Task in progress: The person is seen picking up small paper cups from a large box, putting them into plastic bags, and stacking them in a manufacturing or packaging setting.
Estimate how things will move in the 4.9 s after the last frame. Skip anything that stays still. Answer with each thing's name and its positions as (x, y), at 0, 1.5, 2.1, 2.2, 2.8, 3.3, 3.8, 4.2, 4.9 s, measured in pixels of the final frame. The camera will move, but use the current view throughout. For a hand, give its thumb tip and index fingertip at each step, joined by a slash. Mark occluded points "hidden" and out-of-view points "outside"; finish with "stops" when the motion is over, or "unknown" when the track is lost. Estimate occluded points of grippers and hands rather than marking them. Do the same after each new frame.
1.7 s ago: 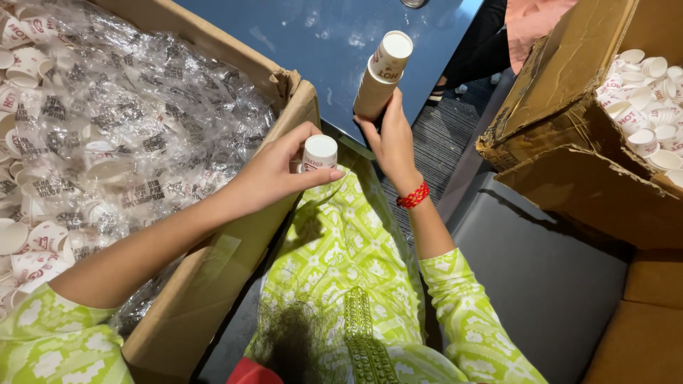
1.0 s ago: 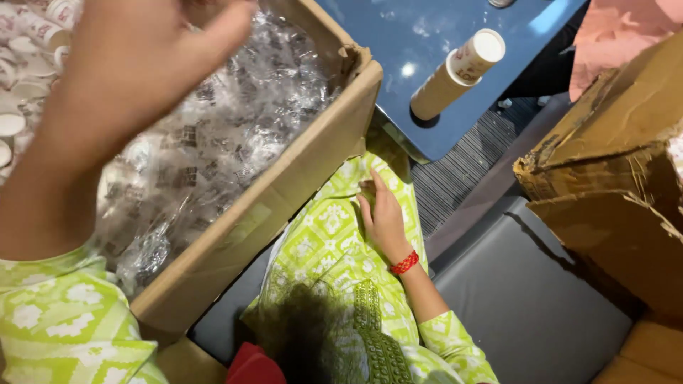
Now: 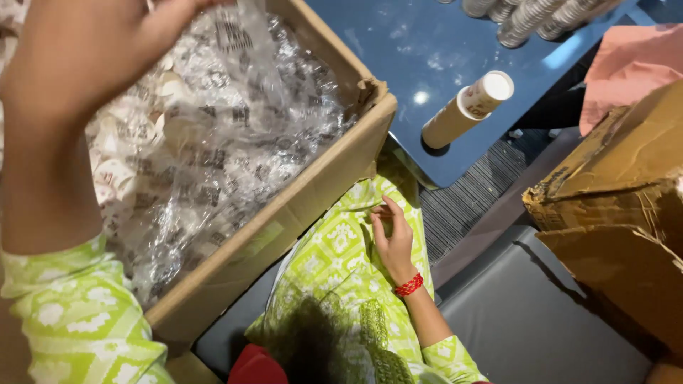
tall stack of paper cups: (465, 111) (465, 111) (465, 111) (465, 111) (465, 111) (465, 111) (465, 111) (452, 131) (431, 157)
clear printed plastic sleeve: (237, 53) (444, 236) (457, 191) (476, 179) (521, 81) (511, 84) (507, 103) (485, 122) (418, 179)
left hand: (214, 26)/(204, 11) (452, 169)/(448, 179) (466, 117)/(465, 123) (479, 99)/(476, 105) (450, 95)/(445, 95) (446, 98)/(444, 92) (443, 105)/(441, 101) (430, 122)/(433, 114) (432, 125)/(435, 118)
right hand: (373, 218)/(384, 197) (461, 182)/(458, 175) (491, 143)/(489, 137) (506, 126)/(508, 115) (490, 113)/(495, 105) (481, 123)/(480, 118) (470, 138)/(472, 127) (454, 150)/(456, 138) (453, 143)/(450, 143)

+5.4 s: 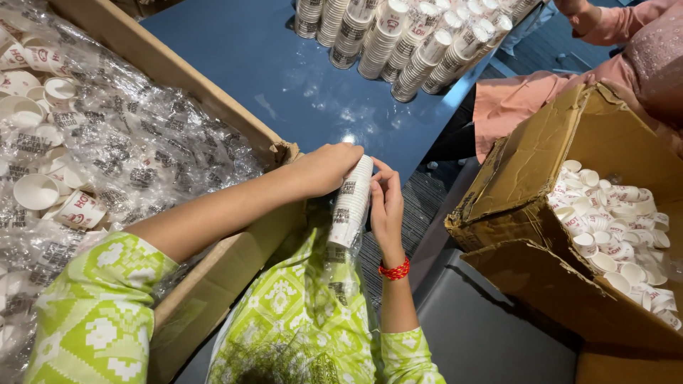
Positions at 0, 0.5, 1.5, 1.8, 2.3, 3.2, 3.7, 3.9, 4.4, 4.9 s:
tall stack of paper cups: (351, 203) (367, 224) (319, 223) (313, 232) (325, 230) (358, 257) (349, 246) (358, 225) (351, 224) (350, 223)
clear printed plastic sleeve: (347, 222) (362, 236) (307, 224) (302, 232) (313, 230) (351, 256) (342, 246) (355, 225) (348, 223) (348, 222)
left hand: (350, 171)/(353, 162) (358, 165)/(357, 157) (367, 184)/(368, 170) (369, 198)/(371, 187) (378, 198)/(376, 181) (385, 195)/(389, 169) (380, 237)/(387, 202) (356, 252)/(377, 217) (351, 249)/(375, 217) (357, 246)/(400, 204)
right hand: (374, 181)/(373, 181) (388, 183)/(383, 185) (351, 221)/(358, 202) (351, 237)/(352, 221) (380, 223)/(377, 218) (385, 241)/(382, 240) (403, 235)/(398, 236) (404, 237)/(407, 232) (389, 231)/(397, 234) (377, 230)/(391, 222)

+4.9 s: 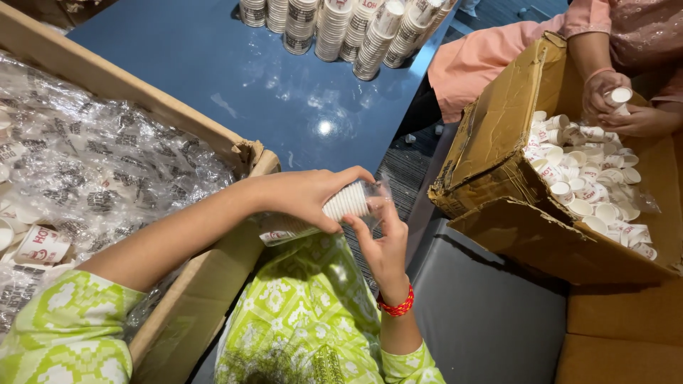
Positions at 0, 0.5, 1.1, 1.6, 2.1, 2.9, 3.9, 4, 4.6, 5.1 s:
tall stack of paper cups: (320, 211) (302, 224) (325, 220) (319, 213) (320, 210) (323, 204) (326, 208) (338, 194) (350, 93) (344, 41)
clear printed plastic sleeve: (323, 211) (302, 224) (325, 220) (319, 213) (320, 210) (320, 207) (326, 208) (338, 194) (350, 93) (344, 41)
left hand: (336, 233)/(373, 185) (334, 232)/(368, 187) (341, 236)/(377, 181) (331, 230)/(356, 196) (333, 225)/(358, 191) (352, 194)/(346, 165) (332, 160)/(327, 152) (331, 160)/(324, 142) (335, 151)/(315, 130) (330, 157)/(314, 137)
right hand: (354, 214)/(366, 204) (350, 213)/(347, 210) (386, 198)/(374, 196) (363, 203)/(366, 199) (364, 203)/(367, 200) (358, 214)/(355, 188) (306, 211)/(330, 176) (320, 203)/(337, 175) (333, 118)/(357, 99) (326, 67)/(355, 52)

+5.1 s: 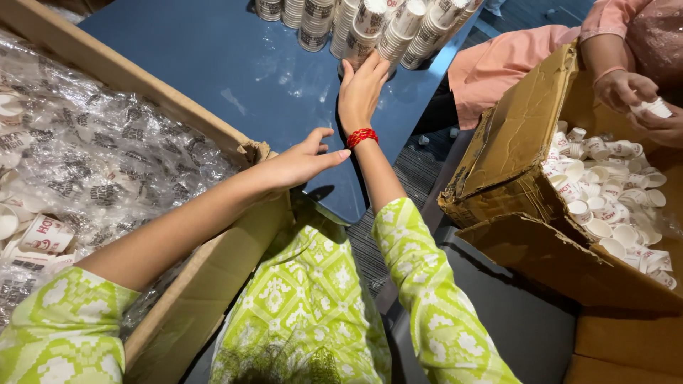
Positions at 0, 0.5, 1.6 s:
right hand: (345, 59)/(376, 45) (342, 61)/(352, 58) (339, 62)/(355, 59)

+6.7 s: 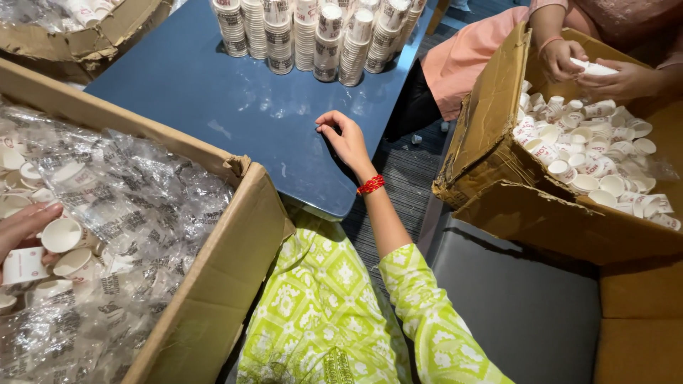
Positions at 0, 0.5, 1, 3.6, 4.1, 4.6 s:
small white paper cup: hidden hidden outside (315, 165) stops
right hand: (322, 126)/(319, 122) (325, 126)/(320, 124) (325, 128)/(320, 126) (317, 180)/(332, 163) (315, 178)/(329, 164) (314, 178)/(327, 163)

